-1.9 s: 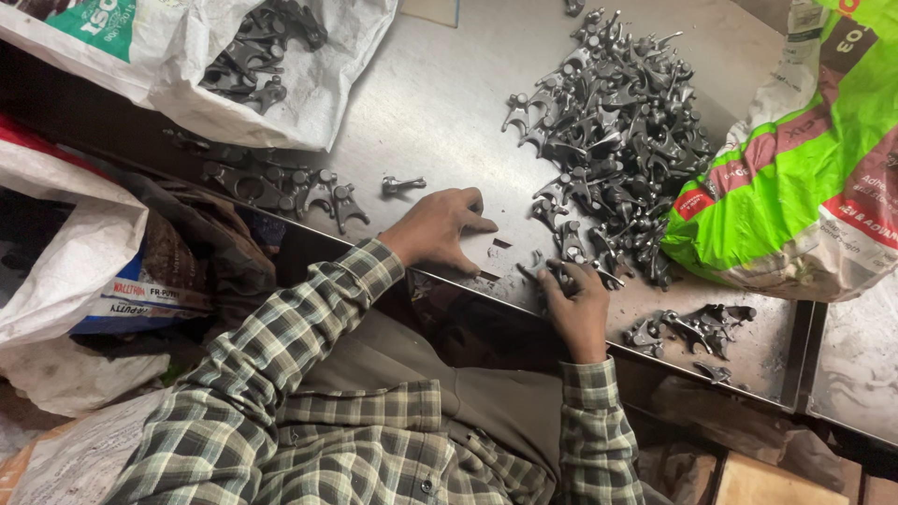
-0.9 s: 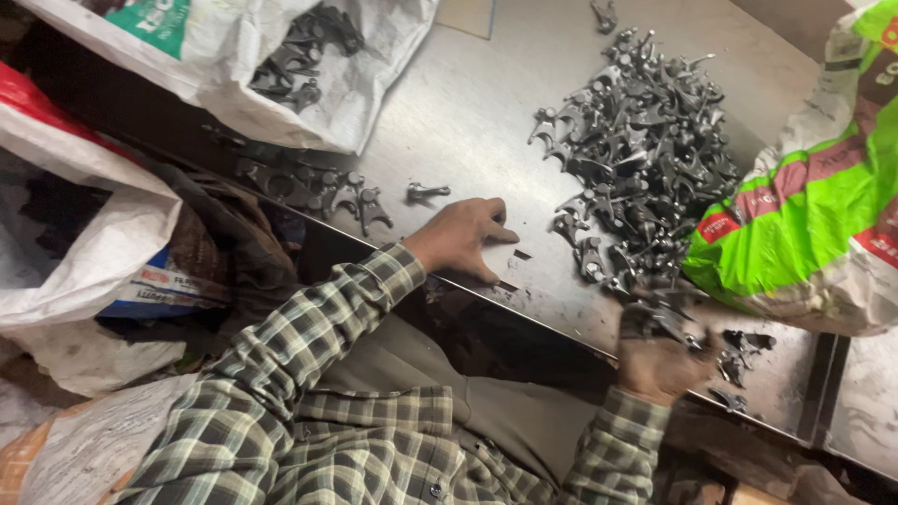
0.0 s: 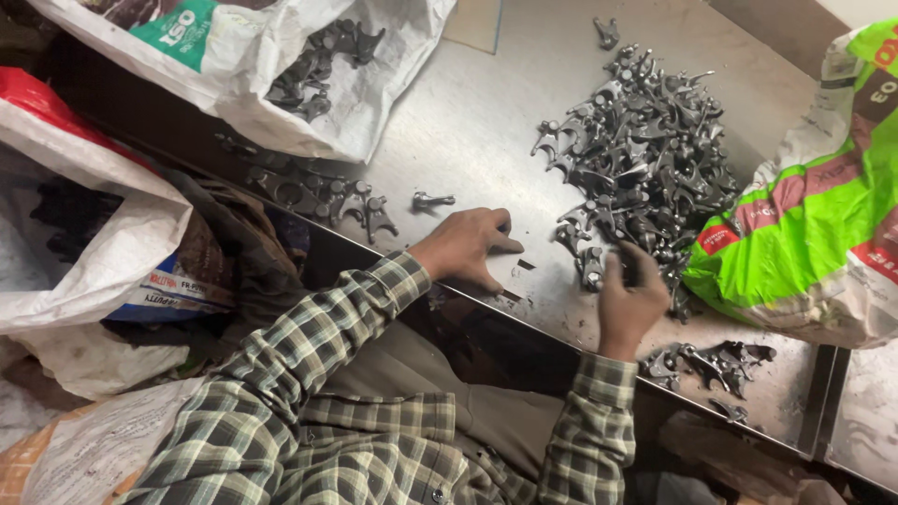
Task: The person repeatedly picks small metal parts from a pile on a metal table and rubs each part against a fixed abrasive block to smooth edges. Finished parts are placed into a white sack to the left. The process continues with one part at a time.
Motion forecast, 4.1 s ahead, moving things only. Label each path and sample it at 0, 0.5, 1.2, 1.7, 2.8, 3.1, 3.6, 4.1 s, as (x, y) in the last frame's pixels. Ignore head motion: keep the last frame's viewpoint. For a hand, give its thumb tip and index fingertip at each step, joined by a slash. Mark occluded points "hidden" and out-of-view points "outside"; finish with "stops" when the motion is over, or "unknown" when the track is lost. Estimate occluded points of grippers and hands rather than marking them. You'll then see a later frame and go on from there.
small forked metal part: (589, 267) (591, 250) (540, 289) hidden hidden hidden hidden hidden
small forked metal part: hidden hidden (588, 268) (588, 276) (540, 286) (537, 287) (605, 303) hidden
small forked metal part: hidden hidden hidden hidden (576, 264) (576, 264) (576, 264) (555, 287)
right hand: (611, 254)/(622, 238) (574, 250)/(591, 231) (537, 297)/(548, 280) (586, 295)/(608, 284) (541, 297)/(555, 283) (535, 298)/(548, 281) (590, 306)/(602, 284) (553, 298)/(566, 280)

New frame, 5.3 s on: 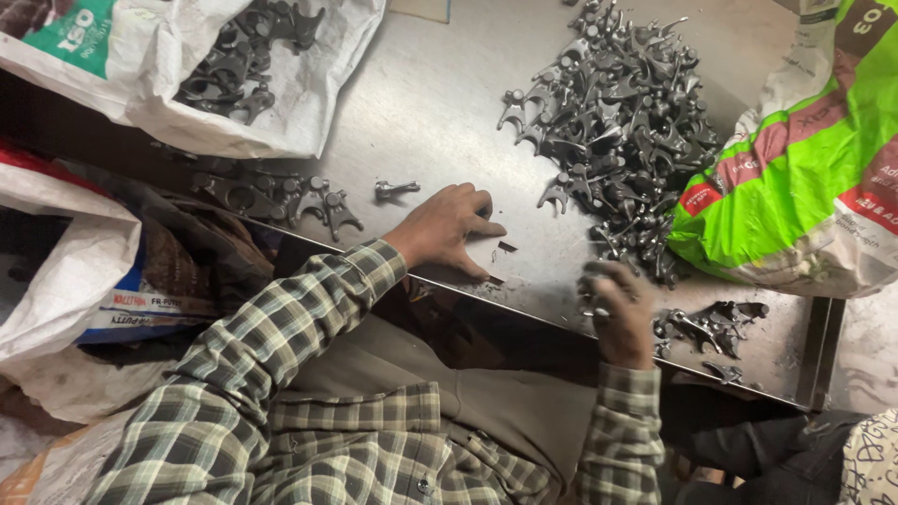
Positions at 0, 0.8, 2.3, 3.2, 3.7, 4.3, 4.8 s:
white sack with teal label: (194, 67) (194, 67) (194, 67) (194, 67) (174, 10) (182, 37) (182, 37)
small forked metal part: hidden (593, 269) (635, 216) hidden hidden hidden hidden
left hand: (485, 281)/(500, 236) (483, 279)/(497, 237) (495, 276)/(509, 231) (500, 262)/(519, 233) outside (466, 178)/(473, 111) (473, 281)/(485, 231)
right hand: (590, 284)/(589, 266) (575, 269)/(584, 251) (674, 209)/(679, 178) (428, 134)/(439, 110) (512, 97)/(544, 65) (521, 121)/(537, 88) (590, 224)/(586, 198)

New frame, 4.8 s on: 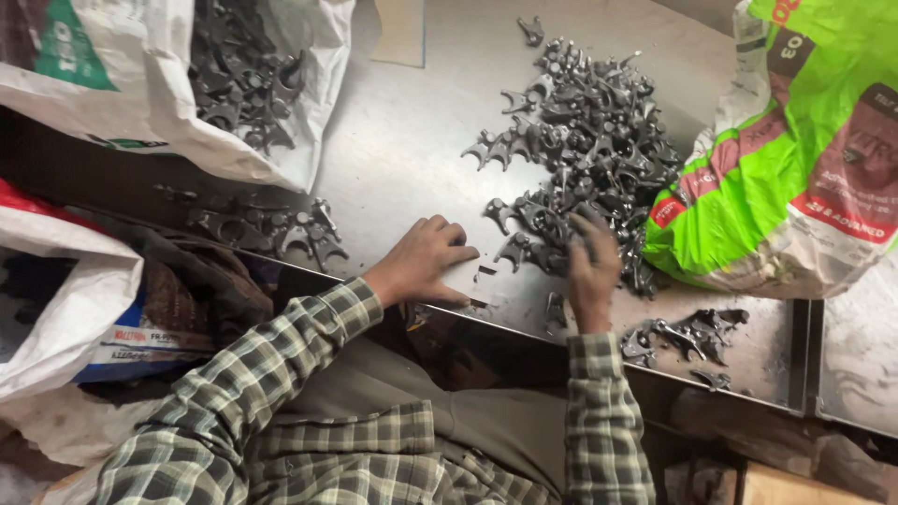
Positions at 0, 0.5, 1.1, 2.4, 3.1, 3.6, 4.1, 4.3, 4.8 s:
small forked metal part: (525, 252) (565, 302) (539, 306) hidden hidden hidden hidden hidden hidden
small forked metal part: hidden (520, 249) (520, 249) (520, 249) (555, 279) (539, 292) (511, 290) stops
left hand: (464, 304)/(473, 256) (464, 303)/(476, 258) (469, 304)/(477, 257) (472, 303)/(485, 257) (473, 305)/(484, 260) (469, 302)/(482, 257) (472, 303)/(482, 259) (473, 302)/(484, 258) (473, 305)/(492, 260)
right hand: (573, 244)/(567, 219) (540, 302)/(556, 289) (532, 303)/(540, 289) (544, 287)/(545, 270) (553, 283)/(563, 268) (530, 304)/(546, 284) (515, 303)/(520, 285) (514, 299)/(519, 281) (507, 298)/(517, 283)

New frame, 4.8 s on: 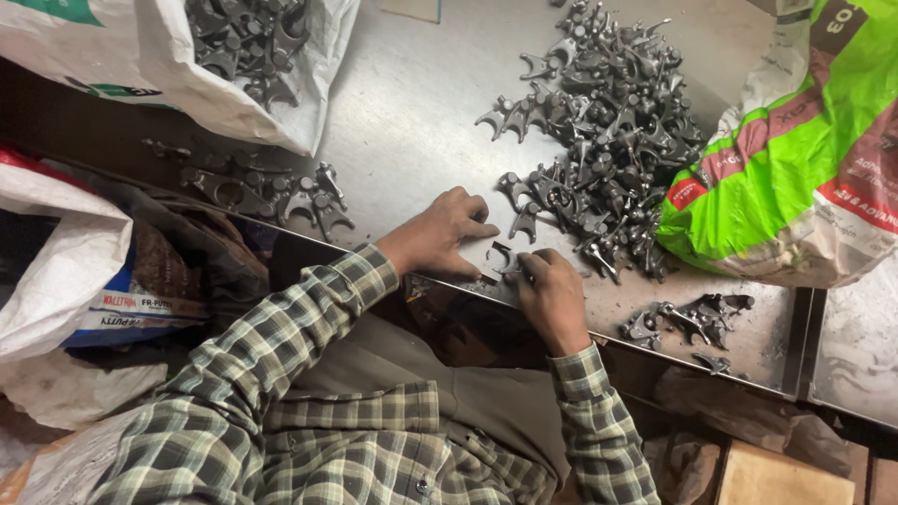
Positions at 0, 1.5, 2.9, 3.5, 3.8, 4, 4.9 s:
small forked metal part: (515, 264) (529, 273) (669, 311) hidden hidden hidden hidden
small forked metal part: (525, 222) (525, 222) (525, 222) (525, 222) (532, 219) (531, 224) (520, 267)
right hand: (510, 275)/(520, 259) (528, 282)/(541, 262) (718, 292)/(693, 270) (550, 188)/(548, 164) (540, 215)/(542, 198) (535, 230)/(532, 212) (522, 278)/(532, 260)

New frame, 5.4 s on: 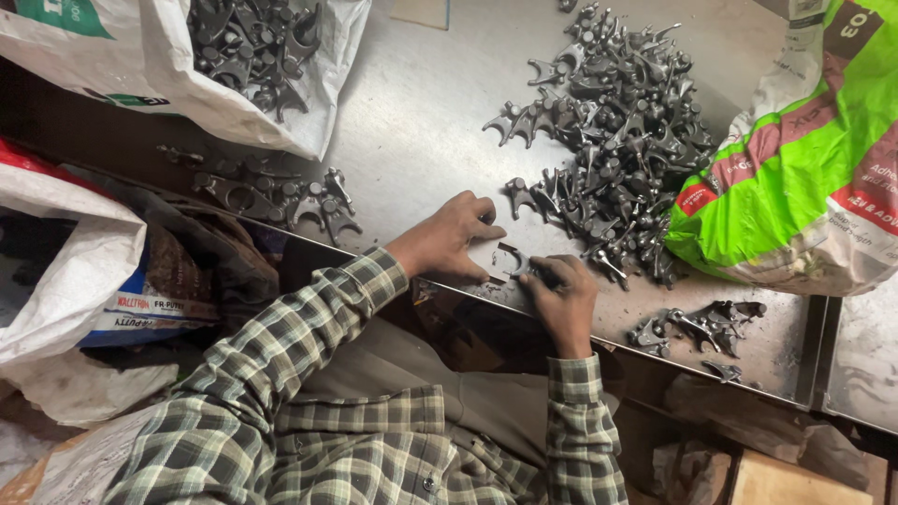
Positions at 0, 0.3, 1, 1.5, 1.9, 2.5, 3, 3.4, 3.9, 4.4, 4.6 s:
notched flat metal plate: (487, 257) (487, 257) (494, 256) (485, 255) (485, 255) (485, 255) (485, 255) (485, 269) (487, 274) (498, 276) (493, 291)
small forked metal part: (522, 267) (516, 263) (527, 265) (521, 269) (521, 269) (521, 269) (521, 269) (521, 274) (521, 278) (531, 282) (530, 291)
left hand: (484, 284)/(503, 236) (484, 281)/(504, 235) (489, 279)/(508, 235) (278, 333)/(268, 306) (256, 406)/(251, 405) (271, 396)/(255, 397) (305, 331)/(298, 313) (477, 299)/(496, 242) (478, 301)/(501, 250) (497, 302)/(508, 253) (492, 318)/(501, 269)
right hand: (524, 276)/(535, 259) (518, 273)/(530, 258) (536, 272)/(545, 261) (617, 431)/(612, 427) (535, 441)/(528, 440) (536, 407)/(531, 409) (571, 417)/(570, 421) (519, 290)/(535, 268) (527, 292)/(538, 282) (538, 284)/(545, 280) (531, 303)/(534, 295)

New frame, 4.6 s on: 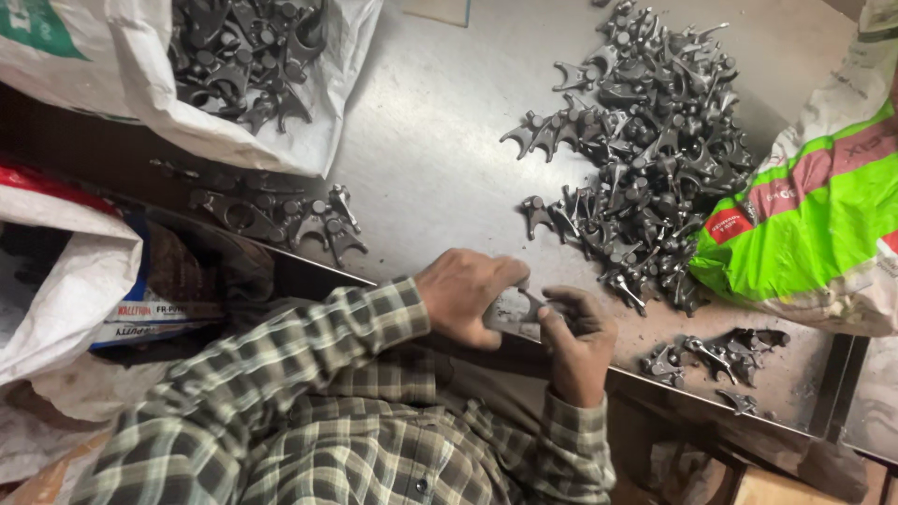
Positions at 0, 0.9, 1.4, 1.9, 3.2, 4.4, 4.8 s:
notched flat metal plate: (502, 306) (388, 342) (478, 277) (473, 271) (487, 270) stops
small forked metal part: (540, 307) (534, 293) (530, 285) (510, 282) (522, 281) (596, 283) hidden
left hand: (500, 330)/(511, 280) (410, 368)/(424, 310) (472, 302)/(493, 252) (465, 297)/(493, 250) (484, 299)/(507, 254) (486, 297)/(508, 255) (491, 293)/(511, 251)
right hand: (541, 315)/(544, 305) (618, 383)/(620, 370) (528, 296)/(542, 275) (509, 292)/(523, 271) (518, 285)/(531, 275) (589, 286)/(604, 276) (486, 200)/(495, 166)

